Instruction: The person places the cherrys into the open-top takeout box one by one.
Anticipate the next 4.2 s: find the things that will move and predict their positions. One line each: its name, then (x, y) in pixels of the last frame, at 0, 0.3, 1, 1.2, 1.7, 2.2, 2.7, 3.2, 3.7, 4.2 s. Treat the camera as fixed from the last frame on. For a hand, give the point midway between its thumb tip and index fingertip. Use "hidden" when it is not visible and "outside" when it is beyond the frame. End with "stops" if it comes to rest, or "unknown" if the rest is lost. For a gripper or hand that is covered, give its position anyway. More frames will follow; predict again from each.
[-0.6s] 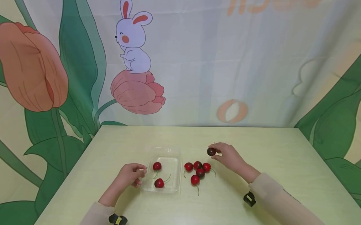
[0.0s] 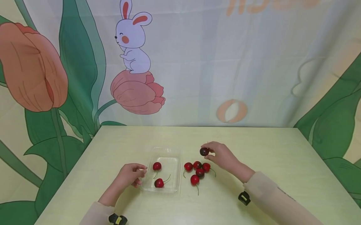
dark red cherry: (204, 151) (200, 152) (191, 152) (189, 153) (181, 155) (176, 159) (169, 163) (165, 165) (163, 168) (161, 172)
right hand: (202, 150) (198, 150) (190, 151) (188, 151) (181, 154) (175, 157) (169, 160) (165, 163) (163, 166) (161, 169)

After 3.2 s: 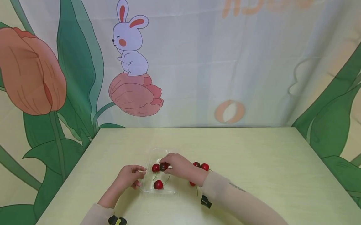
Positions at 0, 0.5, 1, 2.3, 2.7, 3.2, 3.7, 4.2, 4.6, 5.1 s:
dark red cherry: (164, 166) (161, 169) (159, 173) (158, 176) stops
right hand: (164, 164) (162, 167) (160, 170) (160, 171) (160, 171) (160, 172) (160, 171) (163, 165) (167, 163) (176, 160)

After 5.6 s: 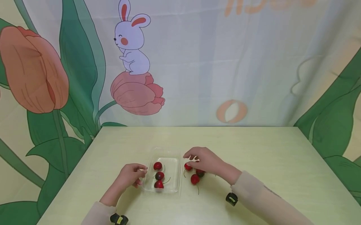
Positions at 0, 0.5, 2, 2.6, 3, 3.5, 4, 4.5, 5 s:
bright red cherry: (206, 166) (206, 166) (206, 166) (206, 166) (207, 165) (208, 163) (206, 159) (199, 154) (189, 152)
right hand: (186, 158) (195, 157) (204, 163) (204, 163) (204, 163) (204, 160) (203, 157) (197, 152) (188, 150)

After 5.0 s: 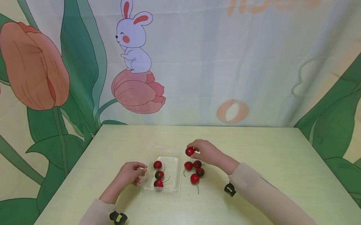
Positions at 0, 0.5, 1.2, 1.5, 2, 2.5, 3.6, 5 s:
bright red cherry: (190, 151) (182, 150) (173, 150) (170, 150) (165, 154) (163, 156) (162, 157) (160, 158)
right hand: (189, 149) (181, 149) (174, 147) (170, 148) (166, 151) (164, 154) stops

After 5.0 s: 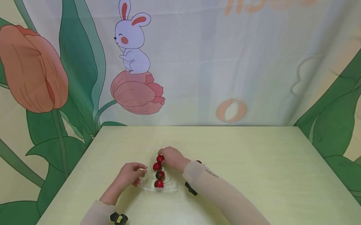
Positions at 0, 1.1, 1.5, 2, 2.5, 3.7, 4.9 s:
right hand: (162, 155) (164, 153) (164, 152) (166, 151) (170, 152) (188, 163) (199, 171)

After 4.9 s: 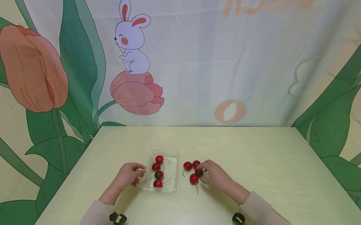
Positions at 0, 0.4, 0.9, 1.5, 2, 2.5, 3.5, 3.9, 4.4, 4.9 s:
dark red cherry: (199, 173) (199, 172) (199, 171) (199, 172) (201, 171) (202, 169) (202, 163) (197, 160) (188, 160) (183, 161)
right hand: (198, 170) (199, 169) (199, 168) (199, 168) (200, 168) (202, 167) (201, 160) (197, 158) (189, 158) (183, 158)

